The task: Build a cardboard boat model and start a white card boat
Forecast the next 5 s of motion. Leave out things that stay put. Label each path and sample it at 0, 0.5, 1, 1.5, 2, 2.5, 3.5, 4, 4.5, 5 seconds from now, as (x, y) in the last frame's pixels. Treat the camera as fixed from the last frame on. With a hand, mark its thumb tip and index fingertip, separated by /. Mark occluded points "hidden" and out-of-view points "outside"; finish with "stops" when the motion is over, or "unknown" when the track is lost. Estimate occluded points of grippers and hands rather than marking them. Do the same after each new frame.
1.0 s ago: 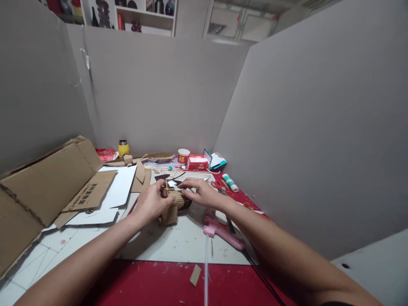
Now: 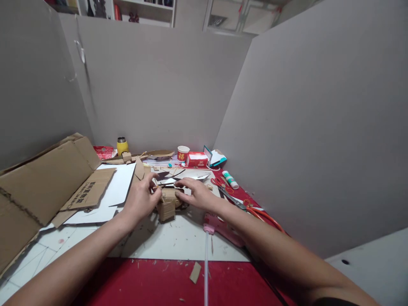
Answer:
left hand: (159, 188)/(160, 178) (159, 187)/(160, 180) (160, 185)/(161, 186) (157, 186)/(158, 189) (160, 186)/(163, 183) (166, 183)/(159, 168) (149, 194)/(152, 195) (151, 186)/(154, 181) (156, 182)/(161, 182) (149, 187)/(156, 182)
right hand: (178, 193)/(174, 188) (177, 196)/(174, 191) (177, 196)/(172, 191) (177, 196)/(171, 191) (177, 196)/(172, 190) (178, 196)/(172, 189) (191, 191)/(190, 190) (170, 183)/(162, 181) (168, 183)/(162, 185) (165, 185)/(161, 187)

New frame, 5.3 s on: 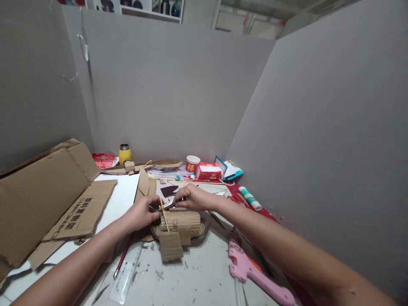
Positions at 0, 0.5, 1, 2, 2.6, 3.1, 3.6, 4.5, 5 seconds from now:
brown cardboard boat model: (179, 227) (180, 226) (174, 228) (179, 225) (177, 226) (186, 218) (215, 213) (192, 238) (166, 211)
left hand: (160, 216)/(166, 211) (162, 210)/(168, 208) (161, 211)/(167, 208) (157, 213)/(165, 203) (152, 188)/(147, 195) (149, 182)/(145, 188) (157, 205)/(147, 209) (151, 226)/(151, 216) (154, 224)/(154, 215)
right hand: (175, 206)/(171, 208) (182, 193)/(177, 195) (167, 213)/(166, 213) (203, 209)/(200, 210) (203, 224)/(201, 229) (210, 220)/(212, 224) (241, 223)/(244, 227) (223, 243)/(234, 259) (189, 223)/(186, 215)

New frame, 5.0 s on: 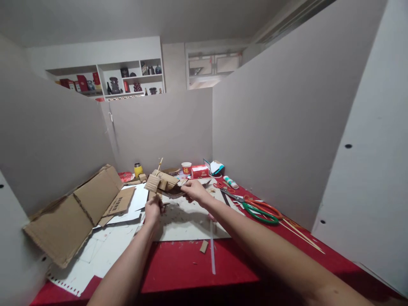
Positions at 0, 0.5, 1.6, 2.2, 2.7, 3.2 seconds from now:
brown cardboard boat model: (164, 183) hidden (170, 187) (175, 177) (197, 168) (200, 144)
left hand: (162, 195)/(162, 194) (167, 199)/(167, 197) (159, 198)/(160, 198) (163, 199)/(165, 202) (182, 208)/(178, 214) (178, 210)/(172, 218)

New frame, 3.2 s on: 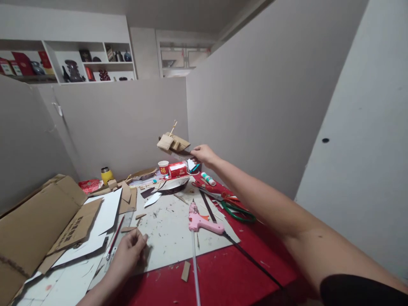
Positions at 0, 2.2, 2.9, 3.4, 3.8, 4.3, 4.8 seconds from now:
brown cardboard boat model: (174, 144) (174, 162) stops
red paper cup: (164, 167) (152, 178) (151, 179) (155, 174) (160, 169) (163, 172) (153, 172)
left hand: (151, 233)/(143, 245) (152, 178)/(151, 176) (151, 179)/(150, 178) (154, 175)/(153, 173) (162, 173)/(161, 170) (165, 173)/(164, 171) (154, 172)/(153, 171)
right hand: (186, 151)/(187, 151) (184, 161)/(186, 160) (185, 157)/(187, 156) (192, 162)/(189, 161) (184, 196)/(182, 197) (186, 206)/(186, 209) (189, 211)/(186, 211)

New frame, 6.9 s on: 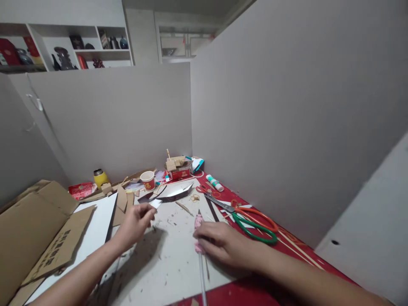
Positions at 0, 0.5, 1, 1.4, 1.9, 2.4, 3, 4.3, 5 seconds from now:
pink hot glue gun: (200, 235) (200, 235) (200, 235) (200, 235) (200, 235) (200, 235) (200, 235) (202, 254) (201, 248)
left hand: (156, 210)/(155, 218) (177, 286)/(165, 302) (165, 278)/(162, 289) (157, 271)/(148, 293) (146, 261)/(157, 280) (153, 269)/(161, 269) (151, 268)/(148, 276) (156, 282)/(160, 291) (142, 260)/(144, 263)
right hand: (200, 244)/(194, 243) (204, 281)/(194, 278) (196, 297)/(185, 298) outside (162, 281)/(151, 279) (161, 280)/(151, 271) (158, 281)/(153, 258) (213, 255)/(207, 239) (203, 244)/(199, 225)

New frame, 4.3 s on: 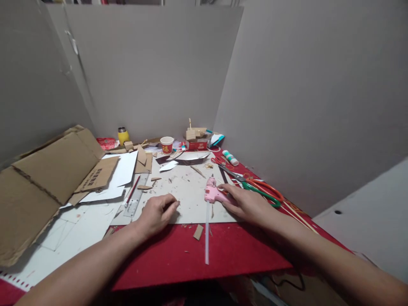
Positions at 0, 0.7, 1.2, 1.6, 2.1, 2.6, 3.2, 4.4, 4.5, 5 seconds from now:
white card boat hull: (193, 157) (193, 157) (193, 157) (187, 155) (171, 187) (158, 204) (162, 212) (151, 196) stops
pointed card piece, white with a dark back: (168, 166) (168, 166) (168, 166) (168, 166) (168, 166) (168, 166) (168, 166) (161, 167) (161, 166) (178, 161)
pink hot glue gun: (215, 195) (230, 187) (192, 195) stops
left hand: (177, 204)/(177, 211) (165, 191)/(165, 194) (168, 192)/(162, 200) (168, 190)/(160, 202) (154, 173)/(164, 175) (159, 178)/(174, 182) (166, 186)/(179, 193) (147, 179)/(156, 177) stops
right hand: (222, 200)/(219, 191) (216, 190)/(214, 179) (212, 172)/(208, 165) (193, 156)/(192, 153) (187, 184)/(179, 185) (176, 201)/(164, 194) (169, 184)/(171, 187) (158, 167)/(159, 164) (160, 165)/(161, 162) (181, 150)/(184, 152)

